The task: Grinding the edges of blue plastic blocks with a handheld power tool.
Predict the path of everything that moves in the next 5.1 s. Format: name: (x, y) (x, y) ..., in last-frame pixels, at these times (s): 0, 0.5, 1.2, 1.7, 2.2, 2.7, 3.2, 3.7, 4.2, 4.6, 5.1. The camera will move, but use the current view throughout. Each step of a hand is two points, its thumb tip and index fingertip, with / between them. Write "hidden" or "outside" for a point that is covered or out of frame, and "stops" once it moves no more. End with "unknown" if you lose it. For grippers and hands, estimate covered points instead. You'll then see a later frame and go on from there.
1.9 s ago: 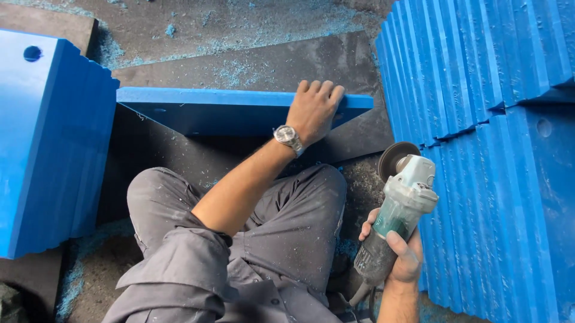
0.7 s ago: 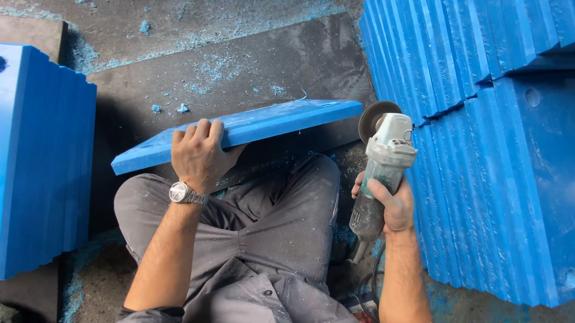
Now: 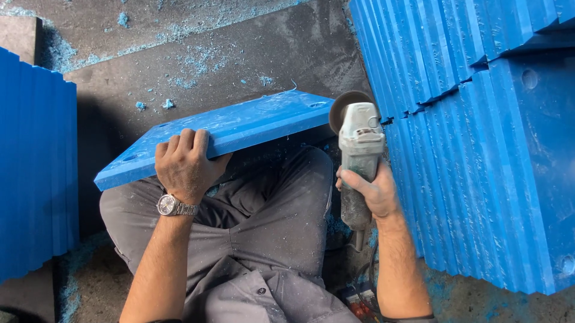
angle grinder: (359, 161) (359, 160) (382, 159) (337, 167) (310, 170) (262, 179) (205, 200) (249, 192) (184, 208) (154, 218) (206, 215)
blue plastic block with corner holes: (225, 133) (221, 135) (222, 135) (218, 135) (214, 135) (215, 131) (218, 128) (211, 131) stops
left hand: (232, 149)/(202, 141) (230, 148)/(201, 144) (231, 148)/(201, 141) (223, 150)/(203, 137) (156, 167)/(126, 156) (145, 167)/(107, 156) (140, 161)/(109, 150) (145, 162)/(105, 151) stops
right hand: (344, 174)/(347, 157) (342, 171)/(343, 157) (371, 163)/(367, 153) (321, 180)/(323, 168) (296, 181)/(298, 164) (247, 199)/(255, 177) (190, 225)/(205, 189) (236, 207)/(244, 190) (166, 240)/(182, 203) (137, 245)/(153, 205) (191, 235)/(204, 205)

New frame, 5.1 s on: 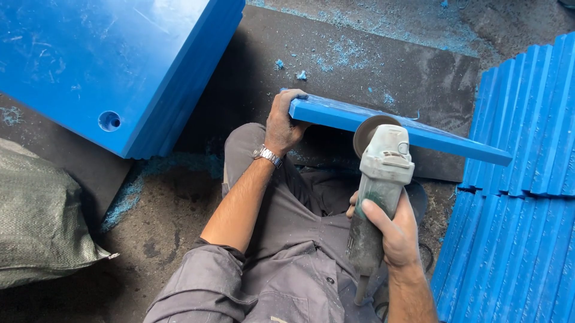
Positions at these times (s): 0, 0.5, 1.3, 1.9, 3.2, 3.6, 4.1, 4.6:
angle grinder: (379, 190) (327, 179) (512, 239) (441, 226) (481, 276) (478, 272) (506, 267) (541, 255)
blue plastic block with corner holes: (394, 127) (394, 126) (376, 135) (370, 133) (438, 83) (421, 104) (449, 131) (420, 138)
left hand: (315, 118)/(303, 93) (316, 122)/(302, 95) (304, 120)/(302, 102) (300, 119)/(298, 101) (470, 47)/(456, 29) (507, 132)/(526, 123) (399, 120)/(423, 96) (363, 135)/(361, 103)
right hand: (365, 199)/(371, 182) (320, 188)/(319, 171) (520, 238)/(490, 228) (438, 241)/(430, 213) (492, 275)/(475, 260) (481, 273)/(468, 255) (512, 275)/(493, 249) (550, 259)/(527, 233)

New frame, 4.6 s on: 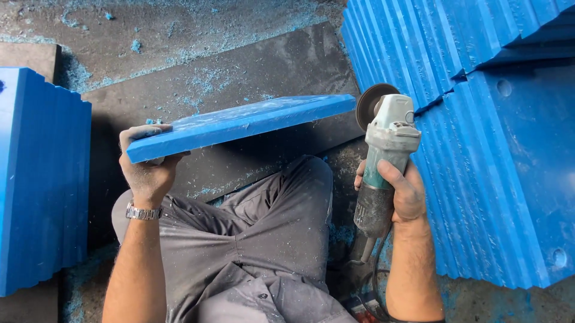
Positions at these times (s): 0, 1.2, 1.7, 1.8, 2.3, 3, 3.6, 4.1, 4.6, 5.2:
angle grinder: (384, 161) (321, 173) (333, 171) (302, 176) (357, 164) (302, 177) (273, 181) (215, 195) (191, 209) (235, 209)
blue plastic block with corner holes: (244, 120) (246, 122) (238, 124) (239, 125) (240, 124) (232, 121) (226, 122) (230, 124) (225, 127) (234, 122)
left hand: (191, 149)/(155, 129) (195, 154)/(157, 134) (193, 155)/(155, 134) (191, 154)/(153, 134) (189, 154)/(152, 133) (181, 151)/(150, 133) (185, 150)/(152, 132) (179, 149)/(149, 133) (180, 150)/(150, 134) (183, 154)/(155, 138)
right hand: (383, 162)/(371, 147) (308, 184)/(309, 170) (321, 178)/(322, 162) (288, 191)/(291, 178) (351, 166)/(345, 154) (284, 183)/(286, 167) (252, 194)/(256, 181) (188, 225)/(202, 190) (163, 233)/(179, 198) (215, 219)/(221, 202)

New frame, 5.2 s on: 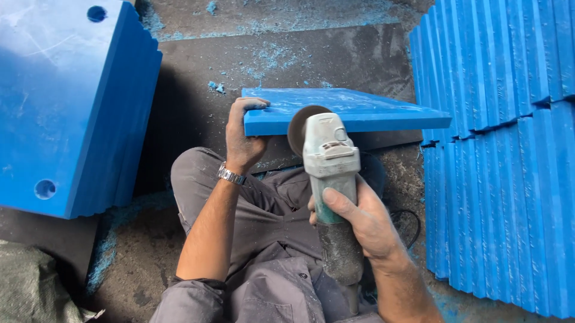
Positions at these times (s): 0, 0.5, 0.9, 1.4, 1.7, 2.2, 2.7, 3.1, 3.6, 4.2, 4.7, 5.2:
angle grinder: (333, 190) (483, 196) (446, 215) (406, 196) (408, 193) (404, 189) (403, 192) stops
blue plastic block with corner holes: (337, 109) (360, 119) (369, 83) (355, 73) (303, 67) (340, 71) (368, 151) (322, 164) (168, 169) outside outside outside
left hand: (275, 127)/(261, 105) (278, 131)/(263, 110) (277, 85)/(252, 57) (240, 58)/(243, 55) (185, 72)/(194, 74) (227, 64)/(235, 76) (282, 169)/(278, 165) (272, 209)/(267, 195) (124, 265)/(130, 234) (14, 187)/outside outside outside
right hand: (328, 194)/(318, 181) (505, 186)/(469, 181) (440, 220)/(443, 202) (392, 212)/(418, 199) (393, 208)/(417, 197) (393, 210)/(411, 195) (427, 173)/(406, 163) (397, 190)/(379, 183) (311, 187)/(291, 171) (138, 157)/(134, 156) (79, 113)/(110, 126) (83, 64)/(134, 57)

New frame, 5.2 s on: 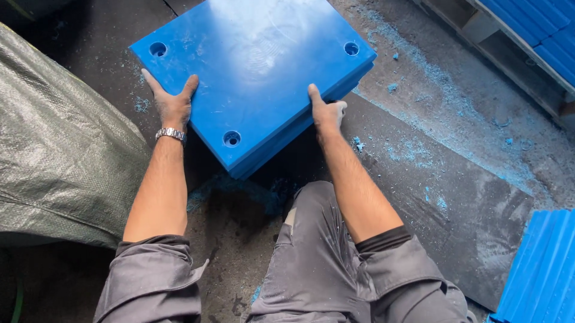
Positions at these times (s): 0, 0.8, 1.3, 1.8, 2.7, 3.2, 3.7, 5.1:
blue plastic block with corner holes: (253, 67) (242, 75) (222, 67) stops
blue plastic block with corner holes: outside outside outside outside outside outside outside (501, 276)
left hand: (198, 79)/(140, 70) (191, 82)/(137, 72) (251, 128)/(241, 105) outside outside outside outside (500, 300)/(505, 274)
right hand: (310, 89)/(334, 103) (348, 55)/(345, 76) (364, 247)/(360, 242) outside outside outside unknown

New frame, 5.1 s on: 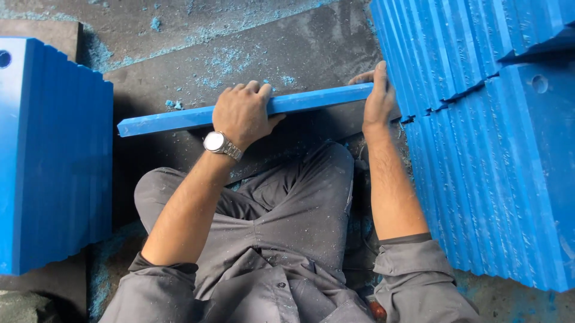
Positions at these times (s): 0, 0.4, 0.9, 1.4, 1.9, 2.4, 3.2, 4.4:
angle grinder: (362, 176) (362, 176) (366, 177) (380, 180) (430, 160) (407, 143) (358, 146) (403, 155)
left hand: (284, 121)/(267, 98) (283, 111)/(262, 87) (282, 111)/(261, 89) (281, 113)/(260, 92) (282, 114)/(263, 92) (281, 115)/(264, 88) (281, 116)/(263, 94) (254, 122)/(246, 98)
right hand: (385, 67)/(365, 78) (385, 189)/(393, 192) (352, 189)/(376, 188) (368, 186)/(374, 185) (437, 186)/(417, 160) (397, 159)/(399, 134) (354, 168)/(354, 147) (396, 173)/(395, 145)

